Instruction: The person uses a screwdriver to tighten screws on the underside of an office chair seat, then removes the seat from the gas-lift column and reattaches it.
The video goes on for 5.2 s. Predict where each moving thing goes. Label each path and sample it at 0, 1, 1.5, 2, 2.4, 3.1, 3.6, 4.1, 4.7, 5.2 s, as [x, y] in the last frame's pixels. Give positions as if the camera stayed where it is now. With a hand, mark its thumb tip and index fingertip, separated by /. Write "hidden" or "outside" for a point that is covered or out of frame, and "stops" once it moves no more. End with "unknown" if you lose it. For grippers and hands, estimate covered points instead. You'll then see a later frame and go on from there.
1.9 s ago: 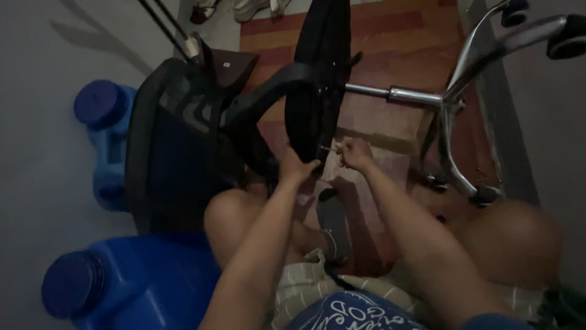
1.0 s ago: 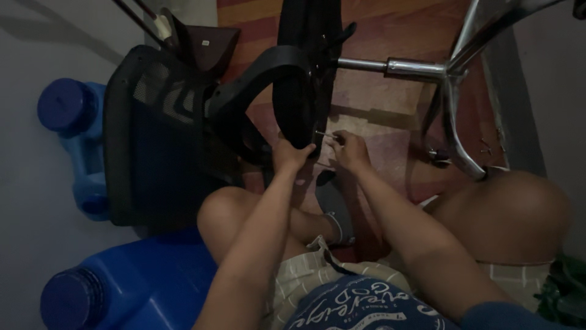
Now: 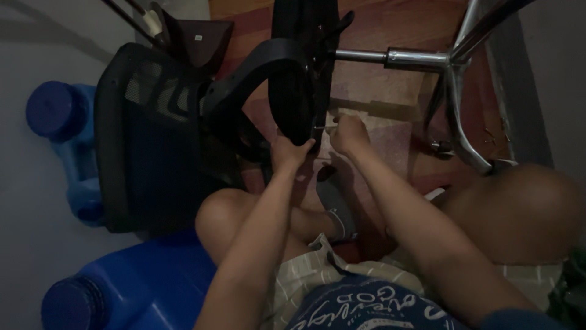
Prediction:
left hand: [313, 141]/[286, 129] [311, 139]/[287, 130] [313, 143]/[284, 129] [311, 138]/[289, 139] [311, 142]/[289, 147] [310, 140]/[291, 150] [310, 141]/[288, 148] [309, 140]/[288, 141] stops
right hand: [329, 129]/[338, 122] [335, 124]/[337, 135] [336, 127]/[332, 136] [333, 132]/[336, 133] [331, 119]/[327, 130] [336, 130]/[336, 126] [331, 125]/[329, 134] [335, 131]/[336, 135] [331, 130]/[336, 124] [337, 124]/[334, 132]

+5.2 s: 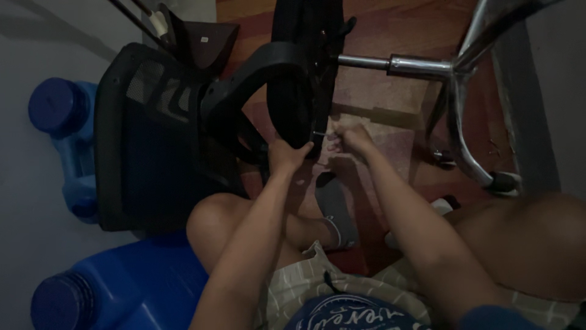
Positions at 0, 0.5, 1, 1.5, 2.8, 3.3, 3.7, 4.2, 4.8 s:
right hand: [339, 129]/[336, 137] [335, 131]/[335, 136] [332, 129]/[327, 139] [335, 148]/[331, 131] [331, 138]/[335, 129] [333, 135]/[336, 139] [334, 130]/[335, 138] stops

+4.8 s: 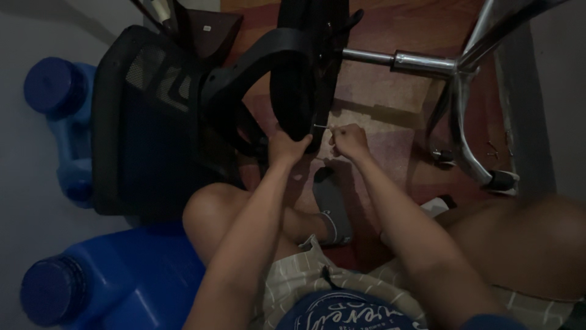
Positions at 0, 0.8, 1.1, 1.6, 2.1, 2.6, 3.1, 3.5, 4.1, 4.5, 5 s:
small metal screwdriver: [325, 126] [326, 128] [323, 129] [362, 84] [458, 17] [483, 18] hidden hidden hidden hidden hidden
black office chair seat with chrome wheeled base: [316, 53] [317, 54] [312, 57] [319, 52] [317, 54] [308, 47] [307, 42] [319, 40] [312, 17] outside outside
left hand: [310, 136]/[286, 126] [307, 116]/[281, 105] [263, 80]/[251, 38] [260, 79]/[255, 32] [308, 53]/[270, 11] [299, 48]/[270, 10] outside outside outside outside outside
right hand: [332, 127]/[333, 144] [331, 126]/[330, 143] [333, 130]/[332, 142] [368, 93]/[357, 95] [465, 27]/[454, 27] [490, 29]/[476, 31] [448, 67]/[467, 67] [455, 44]/[472, 52] [470, 28]/[472, 40] outside outside

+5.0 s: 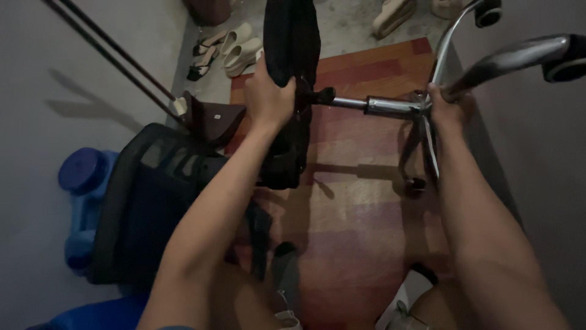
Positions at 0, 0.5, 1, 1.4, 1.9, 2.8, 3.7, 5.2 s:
black office chair seat with chrome wheeled base: [293, 90] [301, 82] [301, 95] [301, 103] [302, 103] [301, 105] [297, 105] [289, 133]
left hand: [291, 76]/[270, 52] [295, 87]/[281, 74] [294, 105]/[279, 93] [294, 106]/[280, 94] [298, 110]/[287, 102] [296, 115]/[267, 99] [294, 126]/[265, 91] [284, 114]/[263, 91]
right hand: [431, 87]/[440, 92] [433, 90]/[442, 94] [434, 98]/[439, 103] [431, 109]/[439, 114] [429, 111]/[438, 116] [422, 131]/[438, 128] [421, 167]/[449, 145] [414, 175]/[438, 177]

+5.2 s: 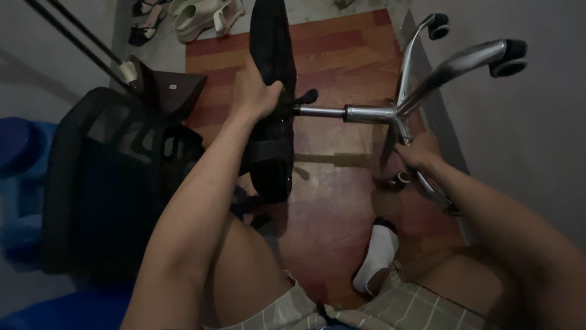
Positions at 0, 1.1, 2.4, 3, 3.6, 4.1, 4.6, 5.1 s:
black office chair seat with chrome wheeled base: [277, 105] [276, 111] [271, 117] [261, 100] [259, 103] [265, 108] [272, 115] [276, 128]
black plastic backrest frame: hidden hidden [166, 195] [183, 177] [171, 165] [133, 142] [14, 97] outside
left hand: [277, 83]/[253, 58] [277, 81]/[251, 63] [140, 162]/[133, 155] [169, 171]/[156, 165] [165, 164]/[143, 150] [121, 141]/[85, 124] outside outside
right hand: [393, 145]/[412, 146] [396, 153]/[414, 155] [227, 110]/[247, 114] [224, 112]/[234, 110] [214, 118]/[221, 110] [215, 114]/[222, 108] [230, 107]/[233, 94] [293, 38]/[301, 3]

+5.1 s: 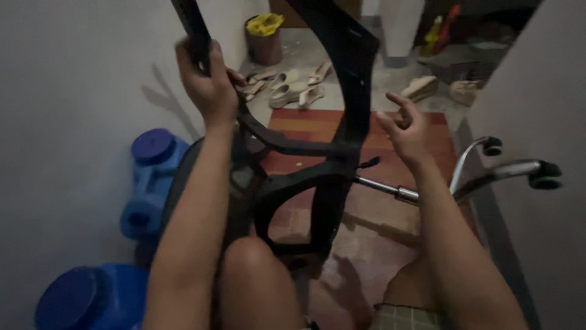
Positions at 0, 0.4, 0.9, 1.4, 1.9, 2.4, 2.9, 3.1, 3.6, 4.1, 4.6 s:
black plastic backrest frame: [288, 64] [382, 92] [430, 98] [420, 91] [412, 90] [390, 64] [376, 62] [398, 68] [403, 67] [409, 86] [408, 86]
left hand: [214, 44]/[206, 42] [322, 59]/[320, 55] [365, 119]/[363, 116] [360, 131]/[348, 123] [293, 67]/[332, 83] [310, 17]/[314, 28] [324, 32]/[330, 24] [339, 40]/[348, 31] [336, 53]/[337, 44] [335, 109]/[337, 105] [331, 103]/[335, 111]
right hand: [379, 114]/[388, 95] [457, 113]/[453, 114] [503, 129]/[496, 139] [492, 135]/[492, 134] [497, 116]/[501, 134] [428, 129]/[456, 113] [435, 129]/[434, 129] [439, 126]/[436, 123] [444, 114]/[419, 125] [449, 118]/[439, 119] [452, 118]/[444, 120]

